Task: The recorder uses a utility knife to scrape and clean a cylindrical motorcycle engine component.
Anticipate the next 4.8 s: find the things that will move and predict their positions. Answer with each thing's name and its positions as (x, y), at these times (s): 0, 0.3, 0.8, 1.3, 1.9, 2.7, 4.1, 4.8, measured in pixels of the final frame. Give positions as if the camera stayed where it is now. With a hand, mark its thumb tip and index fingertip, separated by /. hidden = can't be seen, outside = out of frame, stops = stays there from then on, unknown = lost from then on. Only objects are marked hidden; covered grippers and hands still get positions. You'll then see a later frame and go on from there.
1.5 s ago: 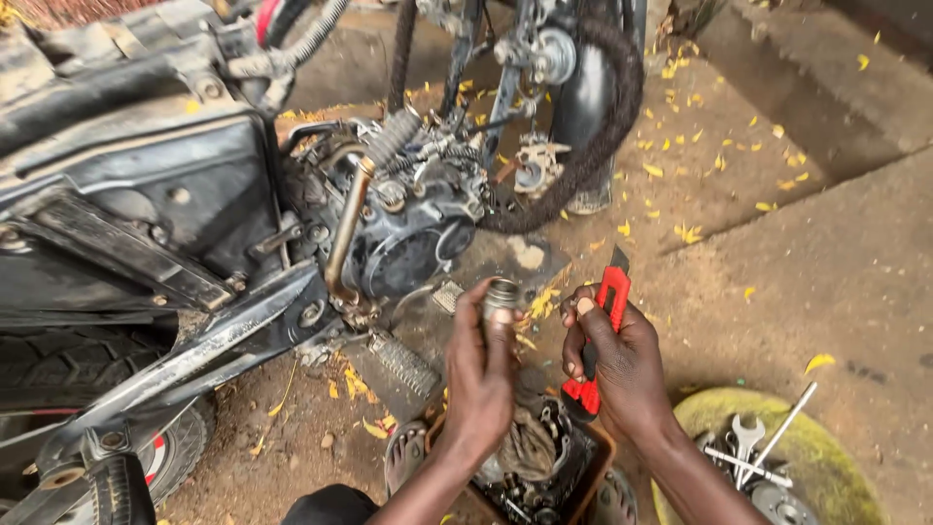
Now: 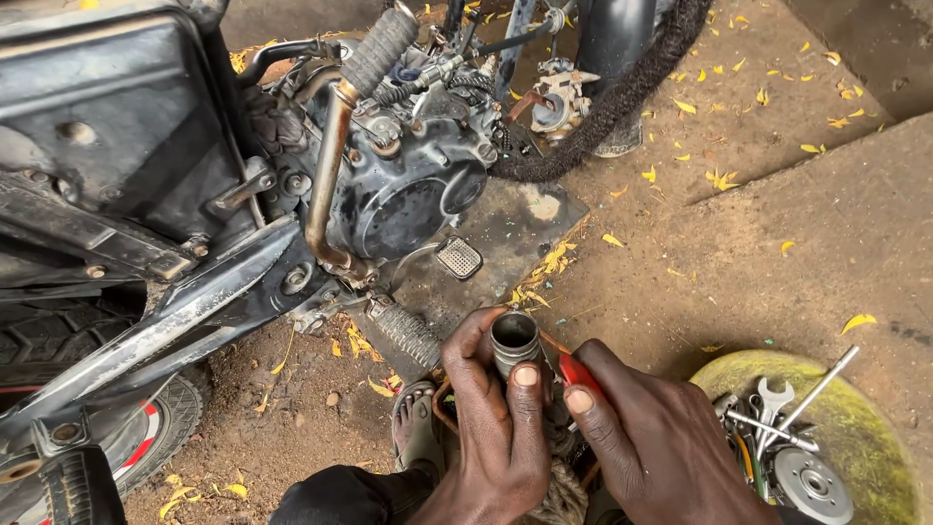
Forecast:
cylindrical metal engine part: (516, 350) (515, 351) (512, 350) (504, 348) (509, 351) (525, 357) (537, 351) (531, 366)
red utility knife: (580, 379) (574, 383) (567, 394) (557, 391) (550, 382) (635, 365) (636, 344) (648, 321)
left hand: (524, 368)/(496, 318) (525, 370)/(492, 319) (522, 371)/(490, 320) (514, 371)/(483, 322) (523, 374)/(487, 328) (534, 374)/(507, 329) (535, 348)/(549, 313) (507, 341)/(549, 324)
right hand: (571, 391)/(581, 380) (571, 395)/(572, 376) (565, 402)/(557, 364) (556, 400)/(549, 385) (551, 377)/(526, 372) (570, 369)/(580, 329) (597, 337)/(593, 332) (639, 327)/(621, 322)

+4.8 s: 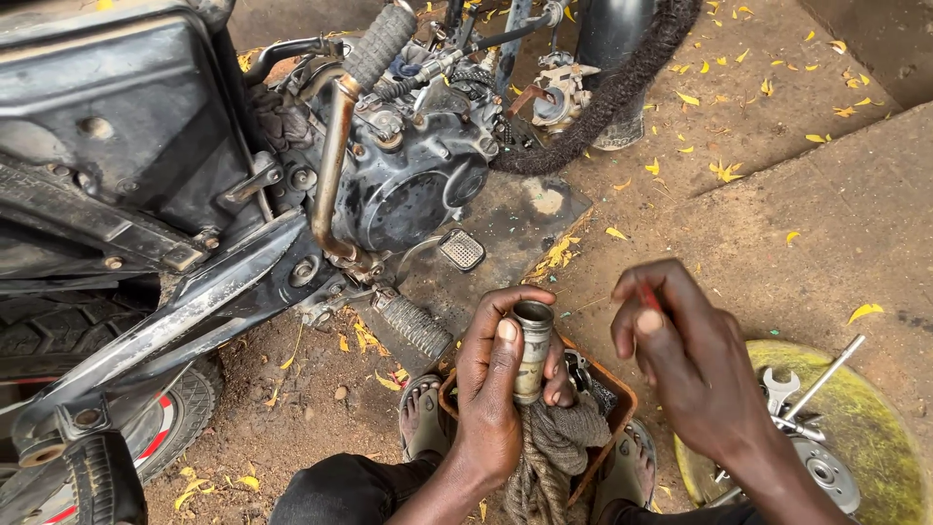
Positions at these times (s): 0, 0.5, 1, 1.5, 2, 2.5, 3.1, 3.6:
cylindrical metal engine part: (532, 343) (537, 345) (528, 338) (514, 336) (515, 341) (516, 346) (531, 343) (537, 352)
red utility knife: (647, 299) (597, 366) (578, 370) (565, 371) (566, 366) (594, 362) (629, 356) (639, 329)
left hand: (508, 318)/(550, 303) (517, 329)/(550, 311) (510, 341)/(524, 306) (501, 345)/(512, 306) (500, 346)/(510, 306) (493, 340)/(517, 308) (515, 343)/(530, 315) (525, 348)/(537, 315)
right hand: (638, 305)/(622, 302) (566, 378)/(579, 340) (549, 370)/(573, 356) (542, 364)/(558, 364) (545, 360)/(555, 356) (564, 344)/(560, 371) (554, 353)/(560, 327) (583, 328)/(585, 321)

